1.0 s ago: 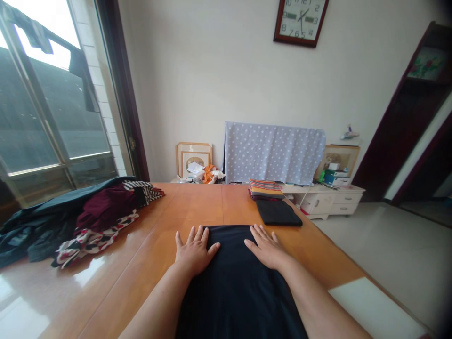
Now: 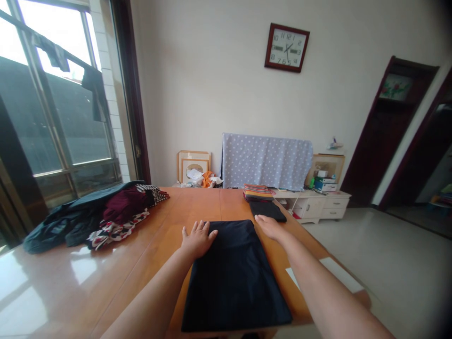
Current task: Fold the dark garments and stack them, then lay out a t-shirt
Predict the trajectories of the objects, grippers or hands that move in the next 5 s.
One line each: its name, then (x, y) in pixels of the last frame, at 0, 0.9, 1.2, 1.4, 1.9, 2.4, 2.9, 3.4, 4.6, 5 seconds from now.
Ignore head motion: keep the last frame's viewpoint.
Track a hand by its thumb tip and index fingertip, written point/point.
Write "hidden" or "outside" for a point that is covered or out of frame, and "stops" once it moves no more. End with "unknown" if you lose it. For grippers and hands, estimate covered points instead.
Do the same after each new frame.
dark navy garment: (233, 271) (234, 269) (237, 271) (234, 268) (234, 267) (233, 270) (230, 268) (229, 266) (230, 242) (229, 239)
left hand: (217, 231)/(210, 225) (224, 277)/(219, 255) (228, 287)/(229, 277) (243, 312)/(242, 308) outside/(247, 311) (253, 317)/(251, 310) (250, 311)/(248, 310) (252, 311)/(246, 304) (210, 227)/(208, 228) (211, 218)/(208, 225)

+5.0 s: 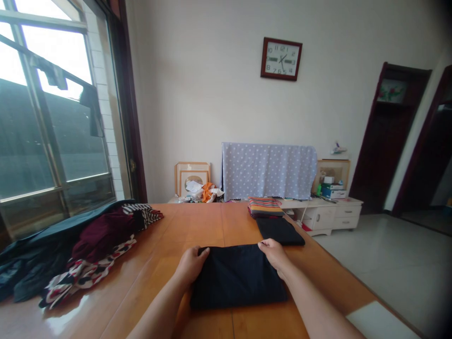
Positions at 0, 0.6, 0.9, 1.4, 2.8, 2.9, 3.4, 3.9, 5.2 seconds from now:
left hand: (212, 248)/(208, 256) (210, 247)/(206, 253) (208, 246)/(204, 250) (233, 262)/(231, 251) unknown
right hand: (260, 242)/(260, 243) (259, 243)/(259, 245) (258, 240)/(259, 245) (260, 241)/(261, 246) (240, 260)/(249, 245) unknown

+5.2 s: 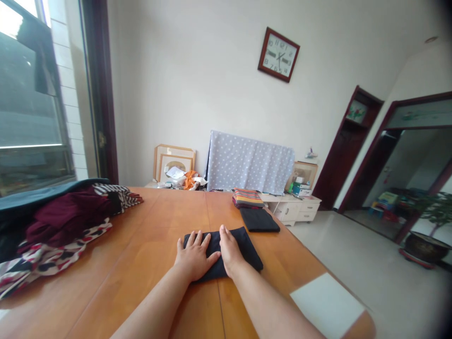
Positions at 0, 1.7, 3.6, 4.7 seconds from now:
dark navy garment: (218, 253) (218, 253) (217, 253) (238, 247)
left hand: (220, 252)/(210, 236) (207, 241)/(205, 242) (203, 239)/(199, 244) (244, 226)/(240, 226)

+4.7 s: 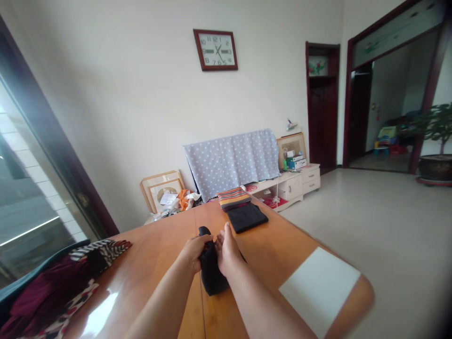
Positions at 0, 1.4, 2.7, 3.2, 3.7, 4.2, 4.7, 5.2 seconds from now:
dark navy garment: (213, 264) (226, 255) (223, 263) (211, 269) (187, 258) (187, 256) (191, 263) (183, 308)
left hand: (214, 238)/(212, 239) (228, 267)/(229, 264) unknown

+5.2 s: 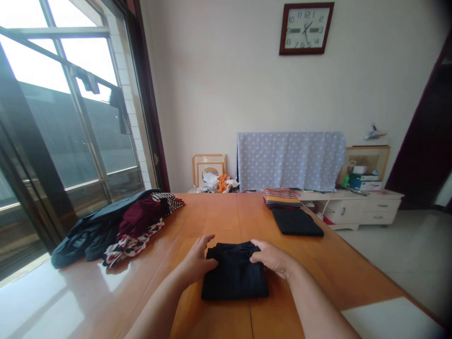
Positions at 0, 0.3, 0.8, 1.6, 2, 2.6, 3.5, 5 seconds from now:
dark navy garment: (234, 271) (234, 273) (233, 273) (232, 274) (229, 282) (232, 267) (232, 266) (241, 266)
left hand: (216, 263)/(216, 239) (221, 263)/(222, 245) (220, 263)/(225, 246) (219, 267)/(220, 265) (218, 282)/(221, 279) (208, 235)/(225, 266) (221, 247)/(223, 247) (236, 260)/(236, 247)
right hand: (252, 261)/(246, 253) (251, 256)/(249, 244) (251, 262)/(248, 256) (254, 261)/(251, 255) (251, 273)/(247, 266) (246, 243)/(246, 242) (247, 244)/(247, 237) (247, 236)/(251, 231)

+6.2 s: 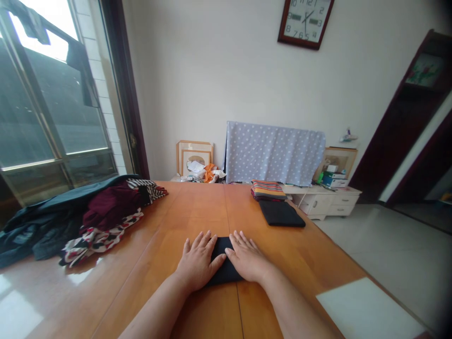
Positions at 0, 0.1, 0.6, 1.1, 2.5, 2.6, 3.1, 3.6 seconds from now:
dark navy garment: (224, 261) (223, 262) (213, 263) (218, 265) stops
left hand: (224, 256)/(217, 238) (224, 256)/(217, 239) (199, 236)/(198, 230) (216, 256)/(218, 242) (214, 256)/(212, 239) unknown

